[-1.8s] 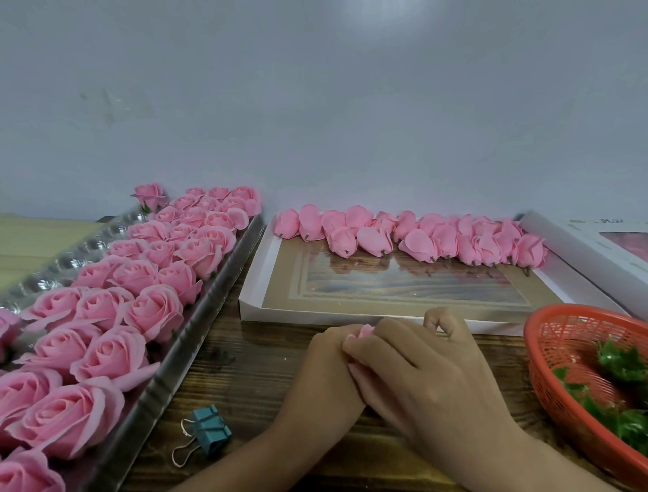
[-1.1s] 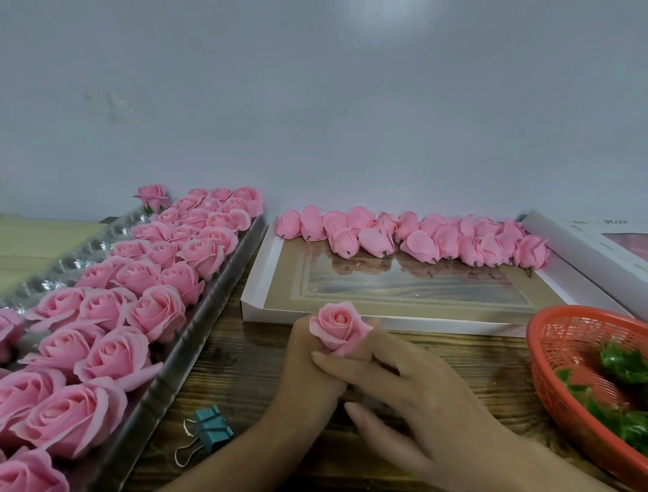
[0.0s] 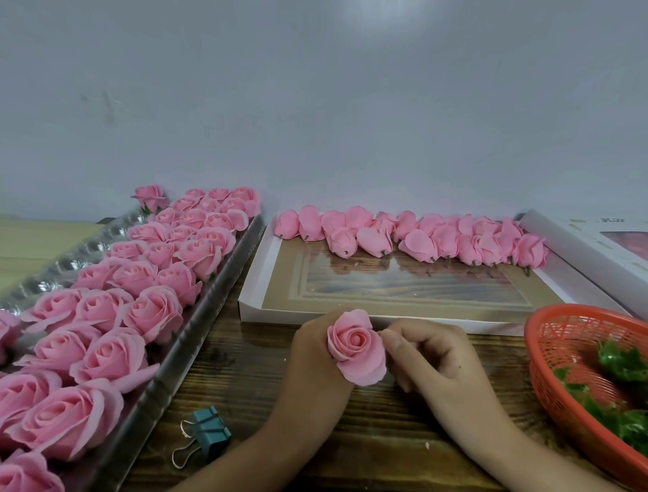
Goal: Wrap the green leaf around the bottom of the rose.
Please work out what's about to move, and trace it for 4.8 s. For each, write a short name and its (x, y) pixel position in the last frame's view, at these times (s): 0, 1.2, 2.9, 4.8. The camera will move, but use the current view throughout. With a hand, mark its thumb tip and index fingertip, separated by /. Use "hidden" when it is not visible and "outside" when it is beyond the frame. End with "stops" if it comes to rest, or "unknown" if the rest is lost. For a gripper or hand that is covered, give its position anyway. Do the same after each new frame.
left hand: (365, 359)/(372, 337) (370, 339)/(369, 354) (386, 349)/(387, 342) (365, 358)/(394, 325)
right hand: (384, 333)/(398, 382) (369, 339)/(376, 331) (366, 340)/(370, 349) (396, 314)/(395, 340)

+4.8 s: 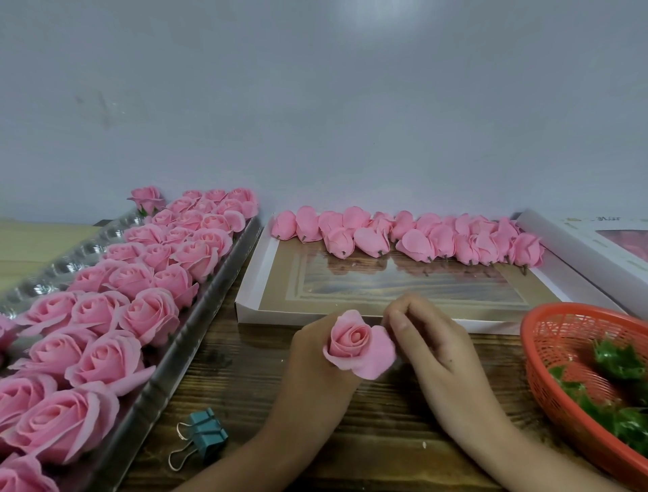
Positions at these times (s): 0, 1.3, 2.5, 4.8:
left hand: (362, 358)/(389, 325) (395, 363)/(385, 360) (385, 345)/(369, 357) (359, 369)/(379, 356)
right hand: (392, 314)/(391, 341) (369, 338)/(380, 367) (375, 338)/(375, 322) (346, 376)/(332, 362)

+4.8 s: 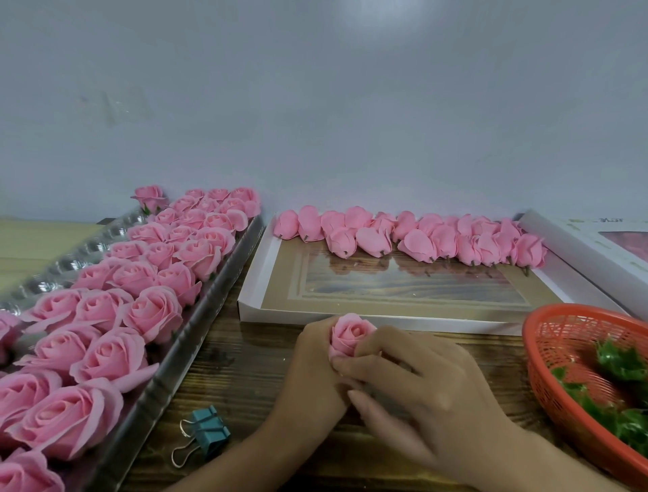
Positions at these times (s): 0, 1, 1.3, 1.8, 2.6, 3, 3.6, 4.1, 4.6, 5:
pink artificial rose: (351, 337) (371, 353) (374, 357) (369, 355) (362, 349) (362, 347) (366, 350) (369, 350) stops
left hand: (360, 368)/(381, 355) (403, 363)/(396, 359) (372, 366)/(399, 351) (372, 359)/(392, 354) (398, 355)/(382, 367) (393, 354)/(381, 372) (388, 359)/(383, 372) (388, 360)/(398, 372) (390, 360)/(394, 369) (386, 359)/(380, 361)
right hand: (348, 374)/(334, 360) (373, 346)/(364, 346) (355, 361)/(356, 350) (366, 348)/(355, 357) (368, 339)/(351, 346) (365, 342)/(345, 342) (358, 353)/(350, 349) (360, 350)/(355, 352) (360, 350)/(353, 350) (355, 350)/(356, 352)

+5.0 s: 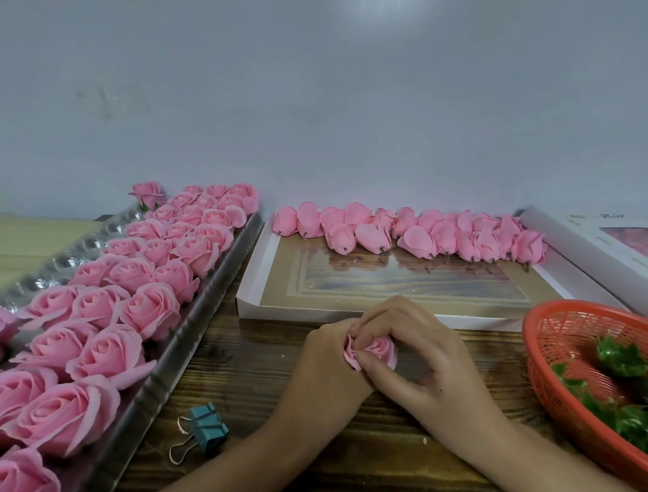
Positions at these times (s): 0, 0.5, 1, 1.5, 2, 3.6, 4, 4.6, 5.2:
pink artificial rose: (371, 350) (370, 354) (367, 351) (366, 349) (370, 352) (365, 346) (363, 338) (358, 333) (349, 332)
left hand: (386, 355)/(380, 357) (375, 363)/(403, 346) (394, 360)/(393, 361) (389, 344)/(377, 354) (394, 356)/(382, 365) (367, 358)/(388, 349) (372, 354)/(391, 348) (371, 354)/(387, 353) (377, 341)/(380, 353)
right hand: (354, 346)/(355, 348) (346, 353)/(350, 348) (347, 363)/(355, 342) (358, 344)/(352, 343) (353, 353)/(357, 347) (352, 343)/(362, 347) unknown

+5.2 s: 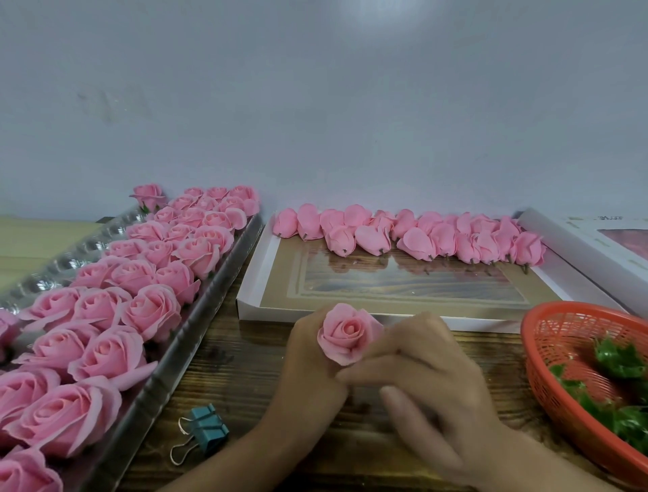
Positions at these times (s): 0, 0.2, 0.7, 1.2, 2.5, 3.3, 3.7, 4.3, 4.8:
pink artificial rose: (348, 334) (356, 341) (359, 348) (357, 341) hidden (352, 338) (367, 355) stops
left hand: (376, 343)/(379, 354) (378, 345)/(385, 364) (387, 348)/(401, 359) (390, 349)/(375, 360) unknown
right hand: (383, 358)/(341, 360) (411, 305)/(389, 310) (374, 328)/(373, 310) (373, 327)/(384, 351) unknown

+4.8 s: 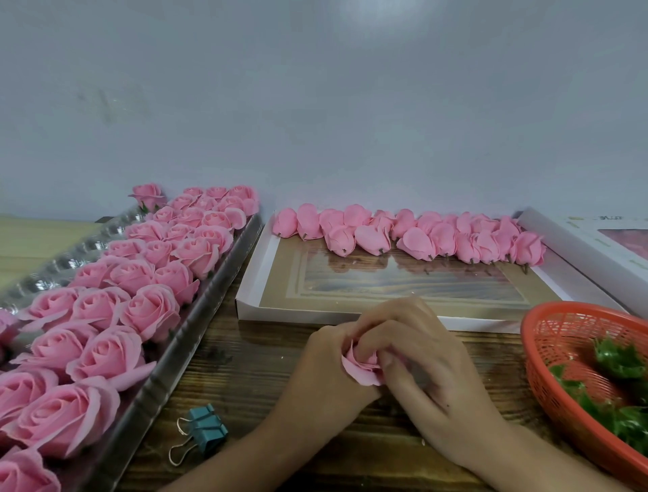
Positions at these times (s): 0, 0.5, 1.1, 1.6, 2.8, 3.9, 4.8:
left hand: (393, 360)/(391, 372) (381, 364)/(392, 371) (398, 352)/(390, 369) (391, 352)/(377, 369) (373, 374)/(385, 347) (395, 359)/(388, 370) (388, 374)/(372, 338)
right hand: (383, 341)/(361, 359) (358, 351)/(352, 354) (360, 347)/(350, 343) (355, 347)/(348, 341) (338, 365)/(343, 360) (377, 323)/(372, 341) (393, 313)/(393, 322)

